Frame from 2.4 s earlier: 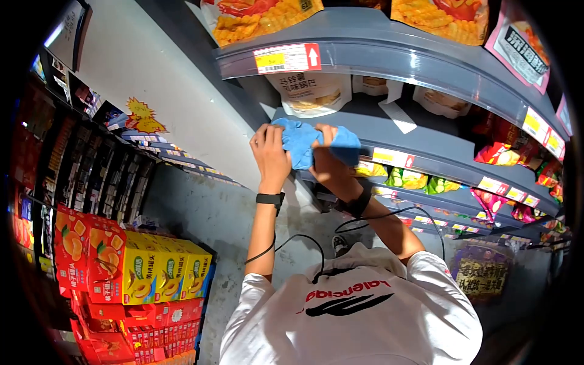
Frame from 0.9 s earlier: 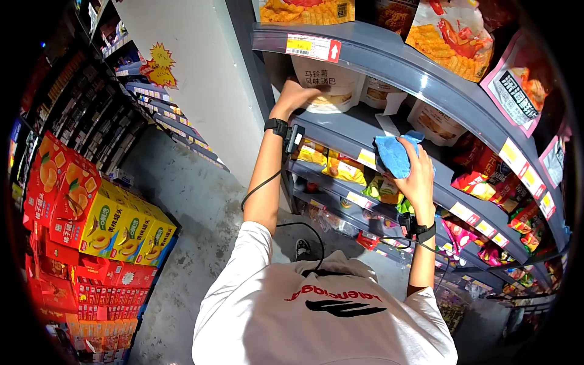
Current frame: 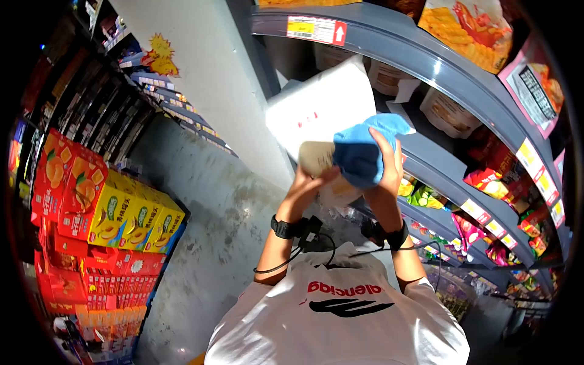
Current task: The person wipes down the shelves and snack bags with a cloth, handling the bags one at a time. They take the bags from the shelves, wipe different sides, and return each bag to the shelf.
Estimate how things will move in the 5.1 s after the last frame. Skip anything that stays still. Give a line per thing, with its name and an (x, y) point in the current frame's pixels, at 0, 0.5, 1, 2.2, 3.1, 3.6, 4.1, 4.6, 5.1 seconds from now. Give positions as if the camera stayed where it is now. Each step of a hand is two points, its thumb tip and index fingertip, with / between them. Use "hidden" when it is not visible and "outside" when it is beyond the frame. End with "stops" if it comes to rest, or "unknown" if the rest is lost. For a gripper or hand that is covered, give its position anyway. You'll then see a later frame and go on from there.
blue cleaning cloth: (365, 151) (354, 145) (352, 154) (346, 194) (384, 167) (379, 172) (450, 163) (439, 166) (434, 163)
white snack pouch: (321, 123) (331, 182) (332, 197) (301, 192) (330, 141) (298, 123) (317, 76) (331, 79) (345, 76)
left hand: (335, 171)/(328, 150) (341, 217)/(338, 181) (338, 227)/(333, 186) (305, 180)/(305, 174) (314, 121)/(316, 113) (279, 109)/(279, 98) (285, 60)/(292, 60) (307, 50)/(306, 48) (353, 77)/(344, 70)
right hand: (351, 166)/(366, 133) (345, 174)/(350, 136) (344, 179)/(345, 144) (344, 208)/(339, 190) (394, 163)/(375, 155) (396, 169)/(381, 163) (439, 170)/(451, 159) (433, 169)/(447, 159) (429, 169)/(447, 161)

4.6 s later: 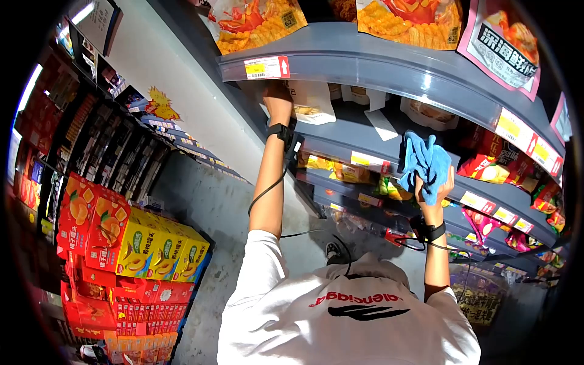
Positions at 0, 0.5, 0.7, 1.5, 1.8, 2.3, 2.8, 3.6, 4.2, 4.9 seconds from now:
blue cleaning cloth: (424, 164) (417, 163) (427, 177) (526, 216) (499, 215) (471, 213) (480, 210) (436, 252) (432, 259) (455, 253)
pink and red chip bag: (487, 160) (487, 160) (487, 160) (496, 172) (478, 205) (432, 224) (433, 230) (401, 219) (383, 222) (420, 232)
left hand: (280, 81)/(280, 79) (316, 99)/(307, 95) (425, 131)/(425, 127) (501, 181)/(490, 166) (474, 243)/(475, 182) (439, 251)/(430, 215) (436, 264)/(424, 220) (403, 242)/(407, 228) (377, 250)/(382, 231) (408, 244)/(389, 214)
right hand: (419, 169)/(430, 156) (414, 170)/(429, 158) (429, 186)/(436, 173) (526, 217)/(524, 202) (476, 221)/(487, 208) (456, 235)/(463, 219) (464, 228)/(471, 216) (417, 281)/(424, 268) (417, 281)/(428, 263) (440, 251)/(445, 226)

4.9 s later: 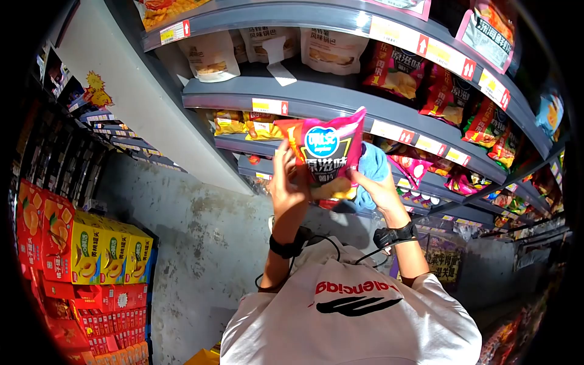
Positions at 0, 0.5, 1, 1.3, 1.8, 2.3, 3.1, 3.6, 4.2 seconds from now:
blue cleaning cloth: (370, 173) (383, 157) (374, 158) (356, 203) (391, 183) (418, 167) (436, 155) (421, 128) (418, 130)
pink and red chip bag: (324, 155) (340, 170) (327, 179) (306, 168) (403, 156) (402, 131) (406, 90) (401, 85) (401, 85)
left hand: (311, 167)/(284, 138) (332, 183)/(313, 149) (318, 196)/(331, 177) (305, 179)/(313, 164) (387, 162)/(376, 114) (393, 112)/(381, 96) (406, 94)/(378, 98) (331, 40)/(312, 32) (312, 32)/(307, 31)
right hand: (351, 171)/(352, 148) (368, 161)/(369, 140) (357, 162)/(361, 143) (339, 205)/(344, 172) (412, 146)/(390, 136) (422, 147)/(408, 138) (441, 139)/(445, 130) (407, 133)/(431, 120) (402, 137)/(427, 123)

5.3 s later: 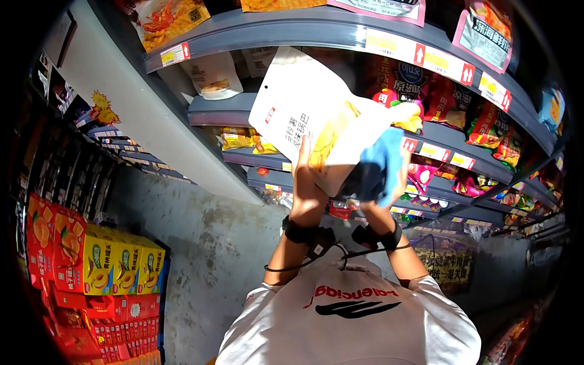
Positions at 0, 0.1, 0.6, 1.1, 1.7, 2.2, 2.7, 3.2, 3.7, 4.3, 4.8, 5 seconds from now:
blue cleaning cloth: (378, 169) (393, 157) (386, 174) (339, 134) (372, 112) (400, 160) (376, 176) (362, 123) (352, 123) (348, 195) (345, 172) (351, 155)
white snack pouch: (315, 120) (312, 120) (283, 124) (302, 123) (322, 154) (335, 158) (330, 169) (334, 189) (313, 172) (308, 135) (324, 96) (329, 96)
left hand: (307, 138)/(331, 131) (307, 142)/(327, 134) (302, 147)/(295, 140) (320, 163)/(313, 153) (322, 178)/(313, 166) (307, 164)/(296, 141) (340, 210)/(312, 169) (327, 220)/(319, 176) (301, 217)/(320, 178) (333, 179)/(273, 127) (310, 103)/(272, 72) (314, 105)/(307, 82)
right hand: (373, 166)/(377, 148) (376, 154)/(381, 136) (371, 173)/(382, 155) (335, 154)/(339, 110) (364, 113)/(364, 86) (385, 180)/(376, 163) (361, 191)/(347, 182) (337, 149)/(337, 136) (337, 160)/(335, 129) (341, 163)/(318, 175) (349, 143)/(339, 132) (346, 132)/(341, 126)

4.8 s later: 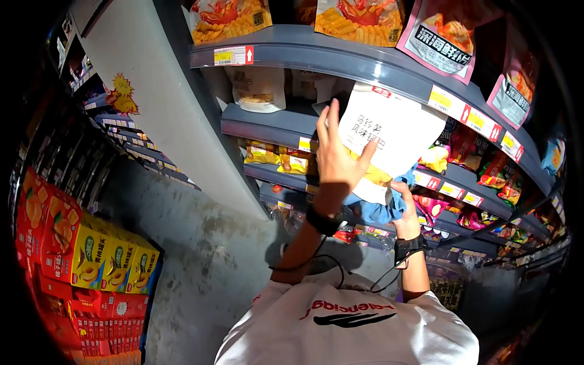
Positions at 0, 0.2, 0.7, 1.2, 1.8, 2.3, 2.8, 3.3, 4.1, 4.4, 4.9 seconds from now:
blue cleaning cloth: (383, 204) (390, 189) (393, 188) (391, 218) (391, 233) (382, 196) (361, 193) (357, 192) (367, 207) (373, 221) (362, 213)
white snack pouch: (387, 137) (383, 134) (360, 98) (364, 100) stops
green Lay's chip bag: (344, 176) (344, 176) (344, 176) (344, 176) (346, 175) (350, 194) (350, 221) (352, 232) (339, 225) (355, 220) (335, 231)
left hand: (372, 140)/(342, 103) (371, 142)/(364, 117) (354, 104)/(349, 89) (325, 161)/(323, 156) (344, 164)/(339, 158) (355, 200)/(349, 193) (352, 232)/(347, 207) (351, 247)/(345, 222) (341, 245)/(329, 218) (337, 230)/(321, 207) (328, 233)/(331, 222)
right hand: (392, 180)/(380, 167) (390, 169)/(383, 161) (400, 175)/(387, 168) (398, 208)/(391, 210) (394, 228)/(392, 212) (377, 198)/(388, 176) (360, 211)/(357, 193) (357, 209)/(359, 191) (365, 208)/(363, 191) (369, 220)/(368, 199) (358, 239)/(359, 216)

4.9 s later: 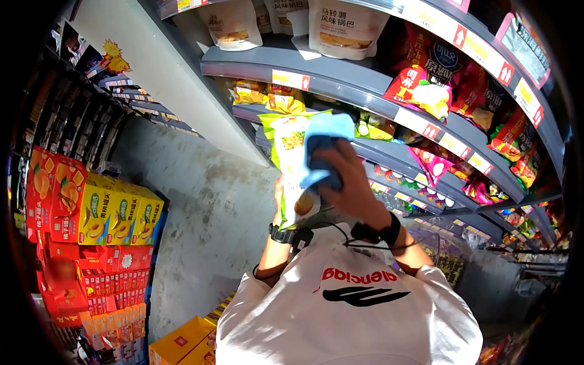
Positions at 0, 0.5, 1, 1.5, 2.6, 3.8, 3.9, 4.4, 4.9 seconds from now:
blue cleaning cloth: (325, 148) (314, 172) (338, 195) (376, 193) (365, 193) (284, 123) (283, 144) (280, 144) (307, 131)
green Lay's chip bag: (292, 166) (277, 161) (310, 133) (334, 115) (320, 111) stops
yellow Lay's chip bag: (286, 100) (286, 100) (286, 100) (286, 100) (272, 98) (270, 159) (263, 153) (273, 177) (278, 158)
left hand: (294, 172)/(304, 161) (297, 167)/(304, 159) (320, 146)/(290, 128) (344, 115)/(324, 97) (277, 98)/(249, 84) (258, 154)/(288, 144) (256, 148)/(284, 138) (281, 158)/(301, 155) (255, 145)/(283, 140)
right hand: (321, 180)/(320, 150) (313, 199)/(314, 177) (348, 181)/(345, 167) (395, 178)/(381, 174) (383, 178)/(372, 174) (285, 159)/(278, 127) (287, 176)/(279, 147) (288, 176)/(277, 146) (305, 147)/(306, 125)

